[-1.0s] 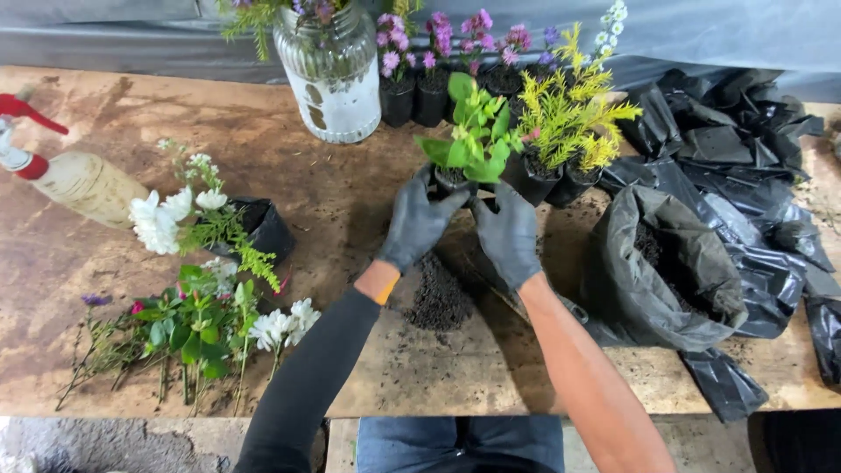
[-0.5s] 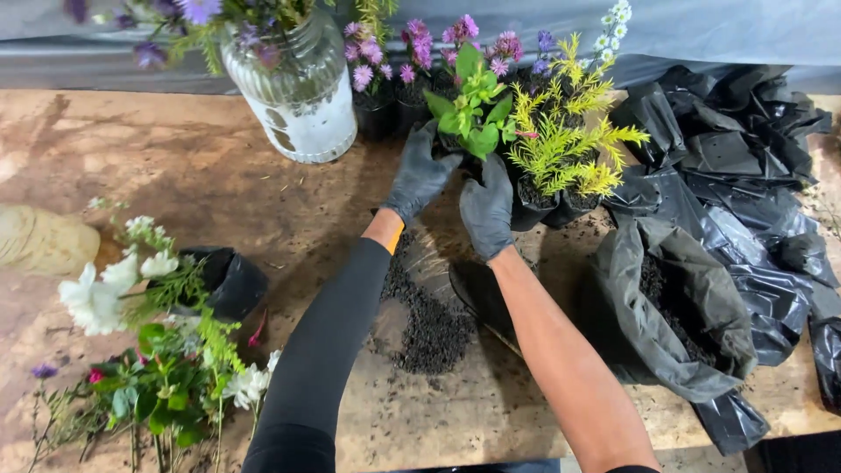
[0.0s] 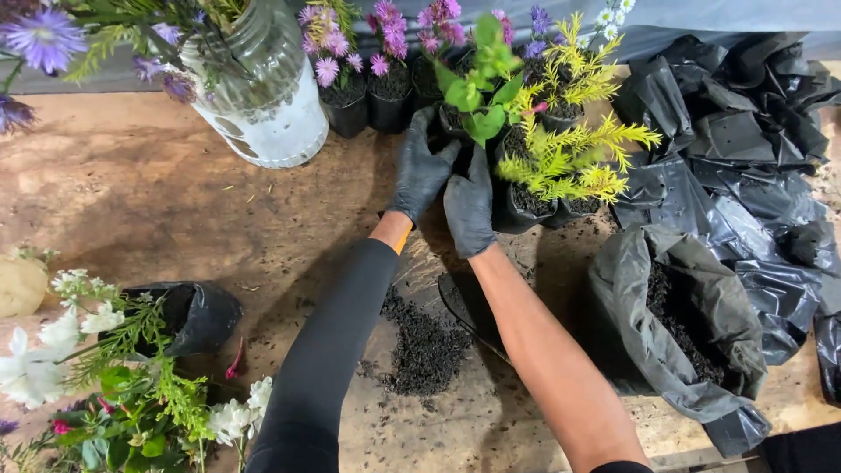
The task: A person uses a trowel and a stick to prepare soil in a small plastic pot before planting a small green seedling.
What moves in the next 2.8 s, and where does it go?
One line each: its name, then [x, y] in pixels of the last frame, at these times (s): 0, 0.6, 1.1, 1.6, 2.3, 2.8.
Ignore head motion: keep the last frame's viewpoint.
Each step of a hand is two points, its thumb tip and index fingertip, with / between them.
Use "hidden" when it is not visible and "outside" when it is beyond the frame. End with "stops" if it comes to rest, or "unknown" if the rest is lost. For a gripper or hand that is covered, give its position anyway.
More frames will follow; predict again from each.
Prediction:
green leafy seedling in black plastic pot: [476, 95] [466, 114] stops
metal garden trowel: [474, 309] [474, 309] [489, 319] [420, 245] [559, 312] [559, 310]
left hand: [460, 134]/[441, 106] [417, 166]/[408, 132] [401, 265]/[402, 225] [328, 282]/[314, 250] [345, 287]/[352, 263] [348, 282]/[351, 262]
right hand: [452, 162]/[465, 147] [451, 230]/[453, 216] [520, 358]/[513, 315] [466, 291]/[434, 271] [586, 382]/[575, 349] [590, 374]/[564, 330]

